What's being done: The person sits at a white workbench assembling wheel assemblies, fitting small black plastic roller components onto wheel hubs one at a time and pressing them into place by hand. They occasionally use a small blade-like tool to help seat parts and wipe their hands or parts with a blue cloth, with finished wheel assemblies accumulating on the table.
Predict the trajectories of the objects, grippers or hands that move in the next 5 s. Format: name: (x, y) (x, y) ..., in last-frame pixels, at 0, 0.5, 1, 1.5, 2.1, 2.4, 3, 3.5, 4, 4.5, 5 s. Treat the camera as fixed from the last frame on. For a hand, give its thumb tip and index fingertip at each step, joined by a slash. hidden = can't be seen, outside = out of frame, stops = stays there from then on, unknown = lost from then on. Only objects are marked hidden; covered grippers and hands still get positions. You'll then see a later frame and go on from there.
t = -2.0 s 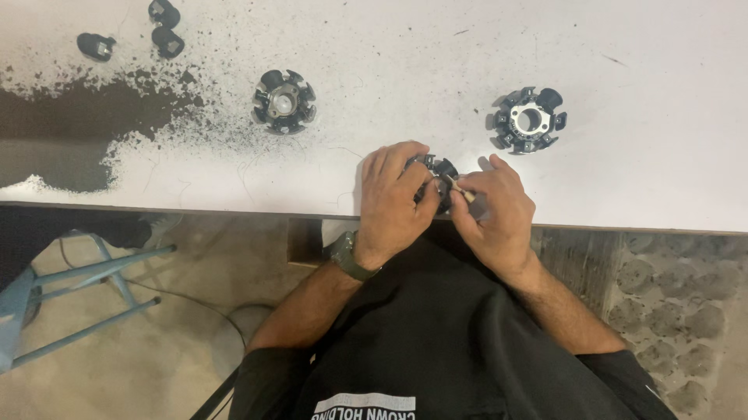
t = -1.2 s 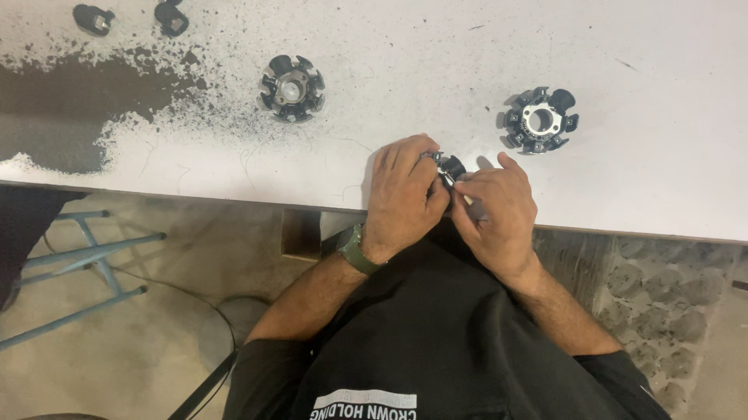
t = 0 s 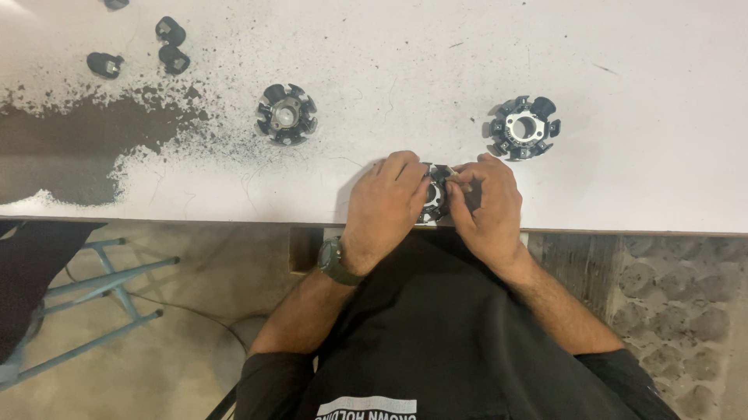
black wheel assembly with metal hub: (429, 192) (428, 196) (423, 195) (422, 197) (429, 201) (432, 200) (435, 203) (434, 202) (436, 191) (476, 152) (526, 126)
black wheel assembly with metal hub: (286, 114) (286, 114) (286, 114) (286, 114) (286, 114) (286, 114) (286, 114) (286, 114) (286, 114) (286, 114) (381, 145)
black wheel assembly with metal hub: (524, 127) (524, 127) (524, 127) (524, 127) (524, 127) (524, 127) (524, 127) (524, 127) (524, 127) (524, 127) (584, 90)
small blade with taped handle: (456, 177) (457, 180) (452, 183) (450, 184) (449, 199) (451, 199) (447, 202) (443, 198) (454, 185) (465, 172) (525, 149)
left hand: (427, 184)/(421, 171) (425, 190)/(422, 173) (416, 186)/(414, 170) (418, 198)/(423, 183) (413, 190)/(416, 177) (412, 192)/(417, 178) (417, 199)/(417, 192) (417, 198)/(415, 195) (349, 170)/(356, 166) (254, 131)/(220, 118) (402, 173)/(374, 98)
right hand: (452, 183)/(461, 176) (452, 185)/(461, 178) (448, 184)/(456, 177) (446, 184)/(453, 175) (446, 202)/(448, 194) (448, 201)/(449, 194) (446, 206)/(447, 199) (443, 206)/(444, 203) (440, 217)/(440, 211) (466, 179)/(464, 173) (516, 153)/(516, 144)

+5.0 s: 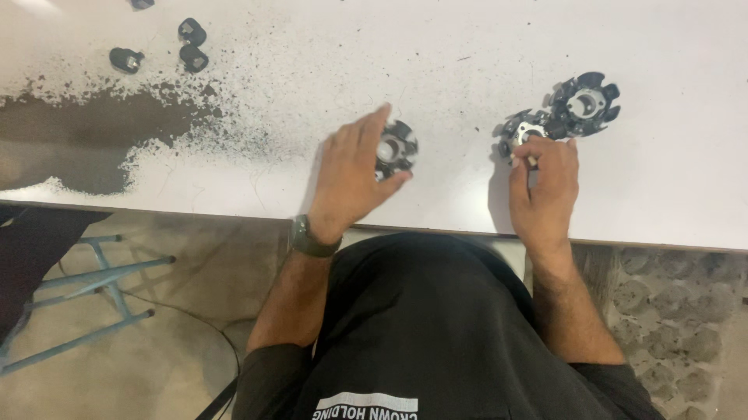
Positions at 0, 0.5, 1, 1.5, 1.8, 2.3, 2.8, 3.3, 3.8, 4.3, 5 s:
black wheel assembly with metal hub: (529, 136) (538, 117) stops
black wheel assembly with metal hub: (389, 149) (415, 183) (412, 180) (414, 185) (410, 181) (409, 175) (409, 169) (412, 169) (423, 170) (430, 172) (431, 167)
black wheel assembly with metal hub: (586, 104) (595, 87) stops
small blade with taped handle: (528, 159) (536, 160) (466, 158) (468, 152) (472, 124) (462, 108) (459, 113) (454, 111) (460, 112) (458, 100) (415, 119)
left hand: (407, 179)/(382, 105) (432, 217)/(428, 158) (442, 209)/(426, 142) (442, 205)/(417, 145) (443, 205)/(421, 141) (442, 200)/(419, 139) (439, 193)/(415, 136) (443, 191)/(412, 131) (445, 195)/(416, 137) (451, 197)/(418, 133) (464, 200)/(446, 144)
right hand: (519, 162)/(519, 153) (524, 162)/(528, 156) (471, 176)/(469, 170) (480, 171)/(475, 173) (489, 148)/(478, 134) (483, 146)/(459, 120) (470, 149)/(455, 126) (463, 146)/(445, 123) (465, 144)/(455, 126) (453, 142)/(449, 115) (487, 88)/(419, 112)

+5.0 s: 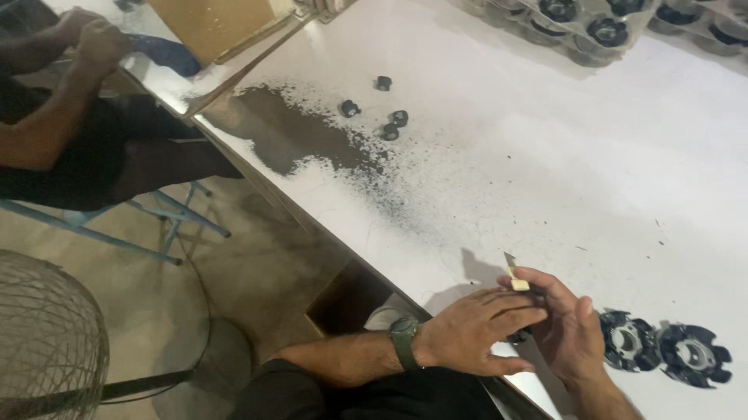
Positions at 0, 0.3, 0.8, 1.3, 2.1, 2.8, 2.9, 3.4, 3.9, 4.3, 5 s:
small blade with taped handle: (517, 278) (560, 273) (565, 339) (553, 327) (542, 351) (528, 359) (529, 359) (531, 359) (536, 361) (531, 364) (530, 361)
left hand: (525, 370)/(534, 314) (508, 357)/(518, 312) (508, 342)/(516, 322) (489, 320)/(484, 312) (514, 335)/(514, 323) (511, 333)/(515, 323) (510, 334)/(515, 324) (511, 343)/(514, 334) (510, 338)/(511, 326) stops
right hand: (594, 296)/(520, 274) (581, 286)/(566, 276) (558, 356)/(561, 345) (529, 348)/(547, 333) (532, 359)/(554, 352) (520, 358)/(535, 350) (521, 358)/(536, 350) (524, 356)/(533, 348) (528, 359)/(543, 355) (524, 364)/(536, 358) (524, 361)/(535, 353)

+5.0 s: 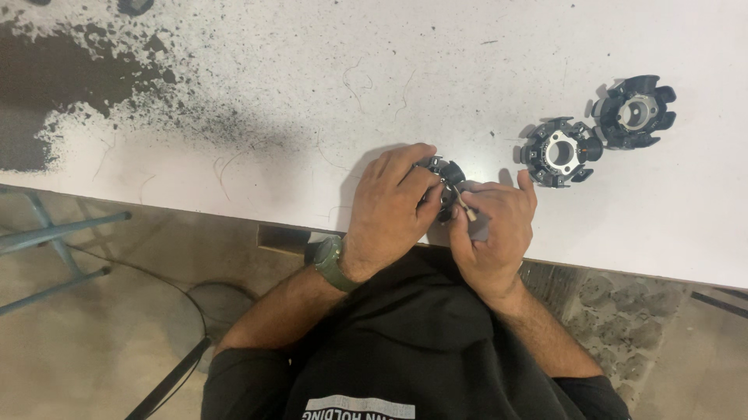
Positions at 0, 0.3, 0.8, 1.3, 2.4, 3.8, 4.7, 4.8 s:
small blade with taped handle: (464, 207) (466, 206) (467, 207) (465, 203) (464, 185) (452, 211) stops
left hand: (438, 189)/(431, 181) (437, 191)/(433, 181) (439, 198)/(437, 182) (438, 197)/(437, 184) (428, 186)/(421, 171) (422, 190)/(423, 176) (421, 195)/(423, 179) (419, 195)/(423, 180)
right hand: (459, 207)/(466, 197) (458, 206)/(467, 197) (459, 206)/(470, 198) (459, 201)/(464, 195) (462, 199)/(462, 194) (447, 211)/(455, 205) (448, 219)/(455, 217) (448, 214)/(457, 211)

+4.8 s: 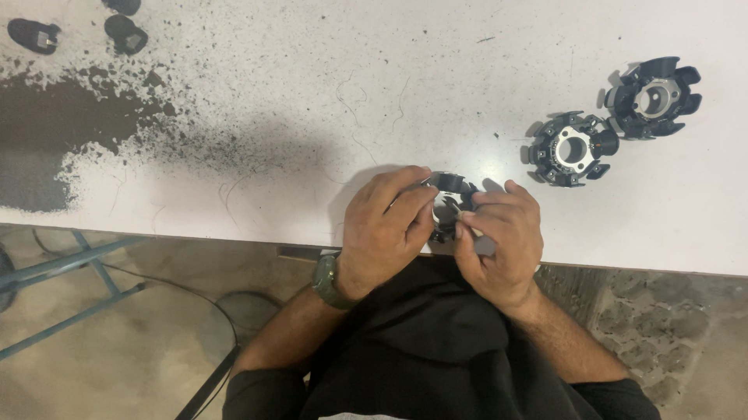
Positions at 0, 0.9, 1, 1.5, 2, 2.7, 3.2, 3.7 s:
black wheel assembly with metal hub: (572, 148) (572, 148) (572, 148) (572, 148) (572, 148) (572, 148) (572, 148) (608, 117)
black wheel assembly with metal hub: (445, 207) (444, 209) (445, 209) (446, 207) (449, 204) (444, 204) (483, 187) (574, 139)
black wheel assembly with metal hub: (653, 99) (653, 99) (653, 99) (653, 99) (653, 99) (653, 99) (653, 99) (669, 93)
small blade with taped handle: (465, 220) (460, 213) (461, 211) (457, 213) (455, 199) (468, 161) (448, 115) (448, 115)
left hand: (428, 204)/(430, 189) (430, 201)/(429, 187) (430, 201)/(428, 189) (430, 214)/(423, 201) (434, 211)/(426, 197) (362, 177)/(356, 165) (367, 180)/(353, 163) (368, 180)/(357, 164)
right hand: (459, 220)/(469, 218) (458, 216)/(465, 208) (457, 217)/(466, 207) (457, 219)/(463, 213) (458, 212)/(459, 206) (464, 185)/(479, 168) (449, 219)/(476, 201) (526, 166)/(567, 160)

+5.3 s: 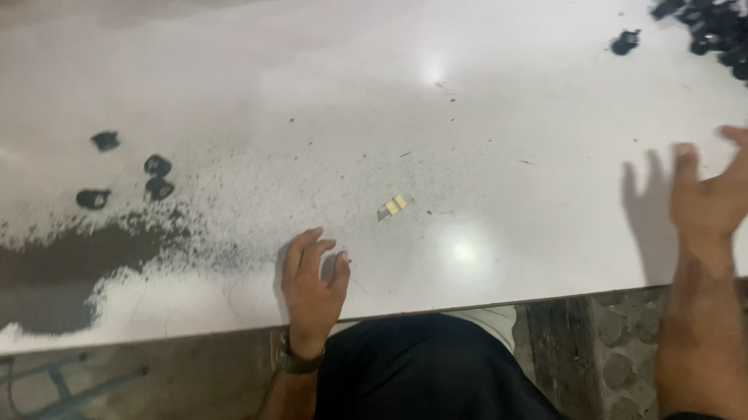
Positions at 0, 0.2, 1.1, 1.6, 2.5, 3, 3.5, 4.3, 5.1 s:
small blade with taped handle: (393, 207) (393, 207) (419, 149) (422, 148) (407, 166) (414, 163) (417, 153) (430, 154) (431, 165)
small black plastic roller: (92, 198) (92, 198) (92, 198) (92, 198) (79, 195) hidden hidden (340, 230) (384, 269)
small black plastic roller: (159, 188) (159, 188) (159, 188) (159, 188) (159, 188) (156, 182) (234, 192) (366, 210) (366, 210)
small black plastic roller: (158, 166) (158, 166) (158, 166) (158, 166) (158, 166) (256, 174) (351, 181) (378, 190) (378, 190)
left hand: (342, 255)/(331, 244) (333, 250)/(328, 241) (439, 283)/(426, 219) (276, 310)/(274, 283) (161, 211)/(84, 182) (156, 126)/(163, 123) (358, 206)/(359, 193) (333, 271)/(323, 248) (386, 279)/(382, 257)
right hand: (675, 137)/(706, 130) (472, 208)/(467, 191) (422, 158)/(429, 151) (425, 159)/(436, 157) (410, 175)/(417, 167) (416, 172)/(423, 164) (421, 163)/(431, 161) (431, 162)/(440, 155) (443, 176)/(438, 176)

